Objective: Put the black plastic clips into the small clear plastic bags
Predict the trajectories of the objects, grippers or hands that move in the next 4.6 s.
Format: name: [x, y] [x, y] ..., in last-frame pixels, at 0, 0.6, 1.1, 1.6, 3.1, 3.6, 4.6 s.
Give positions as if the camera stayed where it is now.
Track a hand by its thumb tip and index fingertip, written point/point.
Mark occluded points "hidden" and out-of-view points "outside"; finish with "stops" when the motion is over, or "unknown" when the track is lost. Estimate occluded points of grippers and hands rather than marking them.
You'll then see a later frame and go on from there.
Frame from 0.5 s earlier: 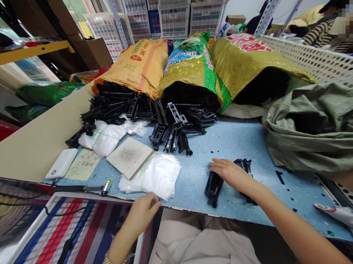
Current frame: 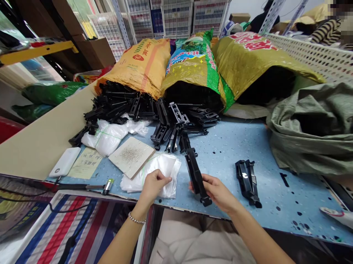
pair of black plastic clips: [197, 176] [181, 168] [184, 172] [181, 170] [191, 188] hidden hidden
small clear plastic bag: [167, 181] [167, 181] [167, 181] [168, 182] [177, 169] hidden hidden
pair of black plastic clips: [248, 183] [248, 183] [248, 183] [248, 183] [248, 183] [248, 183] [199, 172]
left hand: [170, 178]/[165, 183] [164, 176]/[159, 180] [168, 177]/[163, 169] [170, 178]/[164, 174] [173, 198]/[184, 175] unknown
right hand: [198, 181]/[192, 181] [179, 173]/[176, 175] [184, 179]/[179, 181] [181, 177]/[176, 180] [191, 192]/[189, 199] [226, 189]/[211, 177] [198, 178]/[192, 178]

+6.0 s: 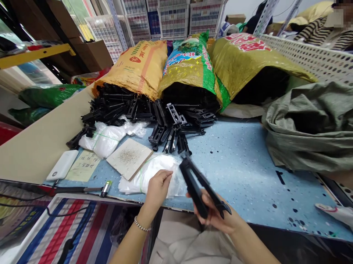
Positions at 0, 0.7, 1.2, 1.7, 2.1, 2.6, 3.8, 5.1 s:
pair of black plastic clips: [201, 188] [191, 180] [179, 184] [120, 230] hidden hidden hidden hidden
small clear plastic bag: [177, 178] [178, 166] [177, 173] [116, 227] hidden hidden hidden hidden
small clear plastic bag: hidden [190, 168] [190, 168] [184, 178] [195, 165] stops
pair of black plastic clips: hidden hidden hidden [183, 143] [186, 141] [209, 183] [247, 177] [247, 177]
pair of black plastic clips: hidden hidden hidden hidden hidden [197, 136] [194, 139] [215, 185]
left hand: [170, 177]/[175, 176] [170, 191]/[180, 176] [181, 206]/[193, 186] [133, 248]/[136, 247] [187, 192]/[186, 184] [206, 173]/[200, 164] [209, 165]/[197, 157] [206, 174]/[202, 163]
right hand: [200, 196]/[192, 197] [191, 185]/[190, 192] [184, 190]/[180, 183] [188, 168]/[185, 162] [190, 149]/[189, 148] [223, 177]/[217, 174] [198, 148]/[194, 139] [214, 131]/[210, 127]

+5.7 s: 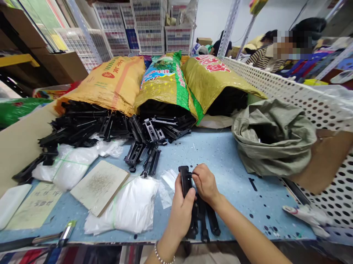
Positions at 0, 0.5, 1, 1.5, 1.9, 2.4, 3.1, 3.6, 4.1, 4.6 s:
small clear plastic bag: [167, 186] [167, 186] [167, 186] [167, 186] [167, 186] [167, 186] [167, 186] [167, 186] [177, 179] [166, 179]
pair of black plastic clips: [186, 188] [169, 190] [196, 206] stops
pair of black plastic clips: [151, 162] [151, 162] [151, 167] [173, 202] [166, 197] [185, 213] [180, 222] stops
pair of black plastic clips: hidden hidden hidden hidden [153, 137] [152, 136] [170, 205] [156, 199] [165, 208] [183, 192]
left hand: [191, 189]/[183, 173] [167, 179]/[166, 172] [162, 189]/[167, 185] [176, 189]/[176, 183] [164, 180]/[165, 175] [176, 201]/[172, 186] [176, 189]/[172, 177] [159, 183]/[159, 179] [164, 193]/[164, 188] [169, 179]/[165, 170]
right hand: [194, 174]/[193, 174] [179, 198]/[183, 200] [153, 168]/[145, 166] [177, 184]/[178, 181] [174, 215]/[177, 215] [153, 141]/[157, 134] [176, 176]/[176, 179] [174, 204]/[178, 207] [182, 170]/[178, 171] [186, 215]/[185, 197]

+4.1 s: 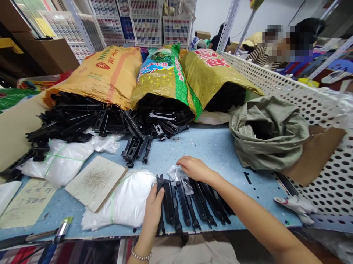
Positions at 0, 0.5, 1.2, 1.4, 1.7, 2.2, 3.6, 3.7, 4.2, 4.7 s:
small clear plastic bag: [178, 175] [167, 174] [151, 189] [134, 206] [133, 205] [137, 199] [179, 182] [180, 181] [184, 180] [181, 183]
pair of black plastic clips: [165, 203] [184, 187] [172, 196] [141, 192] [131, 175] [160, 186] [206, 177] [212, 178] [208, 209] [202, 217]
left hand: [164, 189]/[163, 183] [169, 174]/[164, 166] [142, 166]/[143, 172] [131, 181]/[127, 182] [134, 205]/[131, 198] [132, 199]/[132, 204] [168, 189]/[177, 178] [172, 188]/[178, 175] [176, 190]/[178, 172] [173, 195]/[175, 172]
right hand: [181, 165]/[177, 166] [186, 208]/[184, 192] [185, 220]/[169, 203] [155, 211]/[150, 195] [144, 185]/[144, 180] [169, 200]/[165, 194] [212, 192]/[202, 182] [219, 198]/[207, 187] [218, 215]/[200, 221] [216, 221]/[198, 231]

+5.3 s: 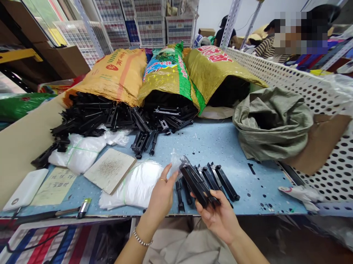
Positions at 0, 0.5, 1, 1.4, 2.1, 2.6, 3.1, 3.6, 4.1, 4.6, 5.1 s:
small clear plastic bag: [178, 163] [178, 173] hidden hidden hidden hidden hidden hidden hidden hidden hidden
pair of black plastic clips: [199, 184] [199, 184] [199, 184] [199, 184] [199, 184] [199, 184] [199, 184] [199, 184] [199, 184] [193, 186] [181, 185]
pair of black plastic clips: [184, 194] [182, 190] [181, 187] [174, 183] [164, 175] [152, 166] [152, 168] [158, 199] [145, 196] [113, 240] hidden
pair of black plastic clips: [197, 183] [183, 182] hidden hidden hidden hidden hidden hidden hidden hidden hidden
small clear plastic bag: hidden hidden hidden [147, 198] [148, 190] [146, 191] [145, 190] [140, 184] [144, 187] [108, 238] hidden
left hand: [167, 186]/[177, 172] [183, 213]/[192, 188] unknown
right hand: [209, 191]/[197, 196] [188, 199]/[185, 188] [186, 195]/[185, 181] [183, 189]/[181, 179] [166, 182]/[164, 182] [154, 174]/[155, 175] [152, 176]/[153, 177] [164, 202]/[161, 206] [154, 212]/[149, 203] [200, 193]/[196, 179] [189, 191]/[186, 180]

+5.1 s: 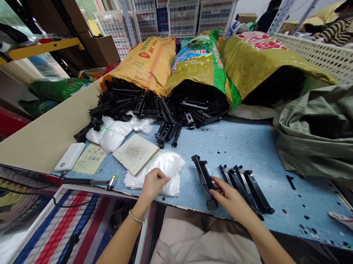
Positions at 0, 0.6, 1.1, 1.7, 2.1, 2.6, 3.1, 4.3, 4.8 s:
pair of black plastic clips: [243, 190] [243, 190] [243, 190] [243, 190] [232, 192] [205, 184] [188, 165] [178, 197] [127, 225]
pair of black plastic clips: [205, 182] [177, 160] [181, 196] [156, 228] [126, 216] hidden hidden hidden hidden
small clear plastic bag: [171, 176] [168, 182] [160, 174] [152, 210] [120, 217] hidden hidden hidden hidden
small clear plastic bag: hidden hidden hidden hidden hidden [172, 178] [172, 183] [171, 180] [121, 219]
left hand: [169, 177]/[165, 182] [165, 177]/[161, 180] [151, 179]/[158, 166] [160, 248]/[175, 225] [134, 230]/[139, 227] [173, 179]/[173, 182] [170, 178]/[163, 176] [179, 224]/[188, 201] [135, 233]/[140, 231]
right hand: [212, 190]/[208, 178] [177, 169]/[176, 165] [191, 199]/[182, 200] [193, 213]/[185, 199] [241, 199]/[239, 187] [209, 190]/[206, 180] [187, 172]/[185, 172] [176, 200]/[172, 198] [258, 200]/[259, 193]

